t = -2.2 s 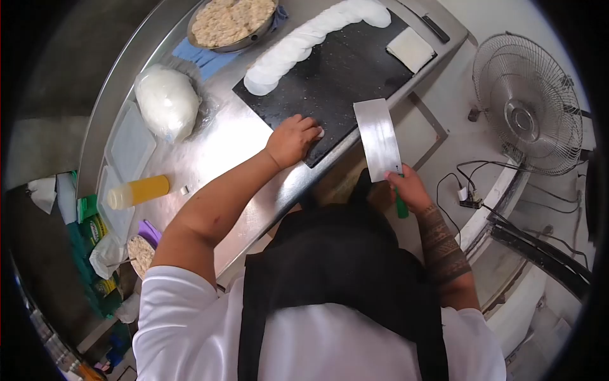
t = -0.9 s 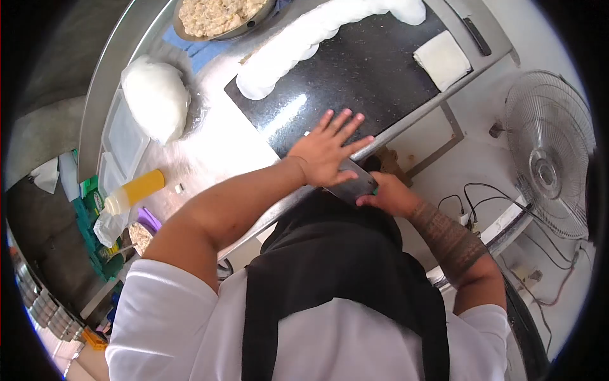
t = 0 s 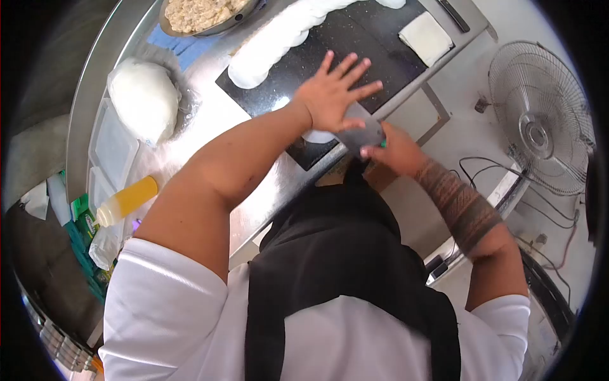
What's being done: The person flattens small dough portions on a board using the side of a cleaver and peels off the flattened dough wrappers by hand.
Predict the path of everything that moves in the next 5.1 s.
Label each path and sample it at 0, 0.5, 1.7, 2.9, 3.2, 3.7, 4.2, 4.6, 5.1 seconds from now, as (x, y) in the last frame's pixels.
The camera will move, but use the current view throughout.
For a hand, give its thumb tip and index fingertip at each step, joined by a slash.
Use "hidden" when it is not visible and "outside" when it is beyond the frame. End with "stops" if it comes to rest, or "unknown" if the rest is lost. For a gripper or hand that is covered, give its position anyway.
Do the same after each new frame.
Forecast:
cleaver with green handle: (361, 133) (361, 140) (373, 118) (385, 152) (366, 97) (366, 138) (437, 154) (428, 100) (422, 79)
small white dough portion: (319, 136) (319, 136) (319, 136) (323, 141) (324, 133) (363, 50) outside hidden hidden
left hand: (364, 124)/(380, 86) (363, 137)/(385, 101) (378, 110)/(402, 77) (328, 109)/(315, 105) (312, 114)/(306, 102) (325, 60)/(323, 43) outside (276, 135)/(276, 126) (179, 196)/(168, 192)
right hand: (365, 151)/(371, 131) (361, 161)/(370, 140) (375, 139)/(383, 123) (405, 171)/(412, 160) (379, 121)/(383, 111) (382, 162)/(386, 151) (439, 183)/(439, 179) (429, 134)/(432, 138) (425, 92)/(420, 97)

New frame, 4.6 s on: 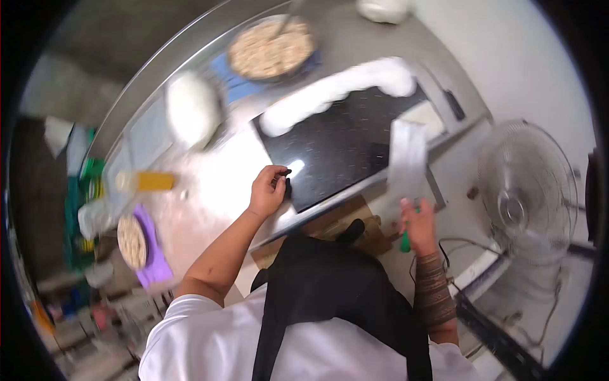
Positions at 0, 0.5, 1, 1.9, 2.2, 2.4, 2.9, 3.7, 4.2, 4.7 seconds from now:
cleaver with green handle: (407, 173) (413, 158) (363, 209) (419, 153) (358, 190) (329, 204) (340, 189) (339, 198) (348, 188) (354, 189)
small white dough portion: (185, 194) (183, 195) (297, 185) (310, 184) stops
left hand: (283, 177)/(285, 170) (188, 199)/(181, 192) (299, 189)/(300, 181) (356, 212)/(372, 176) (329, 135)/(317, 104) (332, 195)/(348, 165) (342, 177)/(358, 147) (341, 192)/(367, 164) (350, 178)/(378, 155) (359, 178)/(385, 154)
right hand: (403, 201)/(407, 206) (412, 170)/(409, 174) (361, 224)/(363, 231) (416, 160)/(414, 168) (363, 217)/(371, 200) (332, 223)/(340, 206) (341, 208)/(356, 192) (335, 219)/(348, 204) (341, 207)/(353, 194) (346, 206)/(362, 195)

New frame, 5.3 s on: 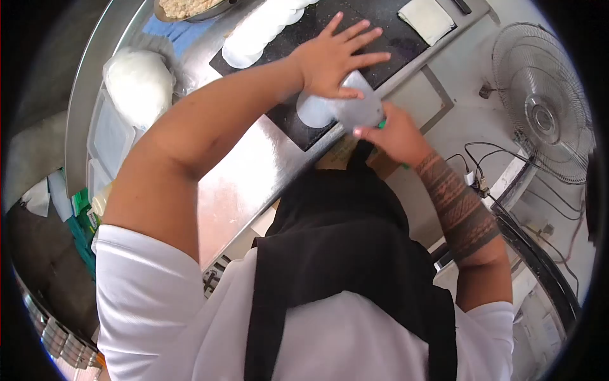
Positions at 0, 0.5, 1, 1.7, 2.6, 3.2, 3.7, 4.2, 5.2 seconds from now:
cleaver with green handle: (358, 106) (363, 90) (360, 77) (393, 104) (332, 66) (332, 63) (326, 76) stops
small white dough portion: (315, 109) (315, 109) (315, 109) (315, 108) (255, 81) (166, 56) (181, 45) (268, 92) (190, 254)
left hand: (360, 94)/(388, 57) (366, 80)/(387, 39) (363, 41)/(369, 11) (305, 99)/(303, 87) (135, 190)/(124, 189) (132, 89)/(170, 33) (206, 56)/(175, 35) (260, 112)/(197, 96) (212, 246)/(198, 238)
right hand: (358, 132)/(369, 113) (363, 117)/(373, 98) (370, 97)/(385, 85) (414, 132)/(420, 118) (379, 64)/(372, 50) (367, 54)/(352, 32) (237, 44)/(229, 61) (274, 57)/(267, 55) (133, 151)/(130, 143)

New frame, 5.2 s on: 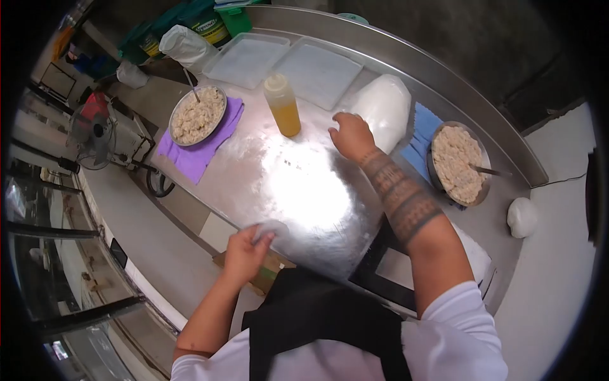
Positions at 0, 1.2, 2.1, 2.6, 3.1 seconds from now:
small white dough portion: (270, 231) (365, 199) (428, 281) (421, 282) (438, 278)
clear plastic lid: (317, 72) (546, 177) (476, 220) (469, 224) (475, 227)
smaller plastic-wrapped dough lump: (522, 217) (522, 217) (522, 217) (525, 211) (529, 195)
left hand: (270, 241)/(269, 221) (369, 201)/(370, 198) (430, 283)/(430, 278) (422, 284)/(421, 283) (440, 278)/(438, 275)
right hand: (332, 130)/(337, 123) (543, 231)/(542, 232) (499, 266)/(502, 258) (510, 210)/(511, 207) (505, 233)/(504, 237)

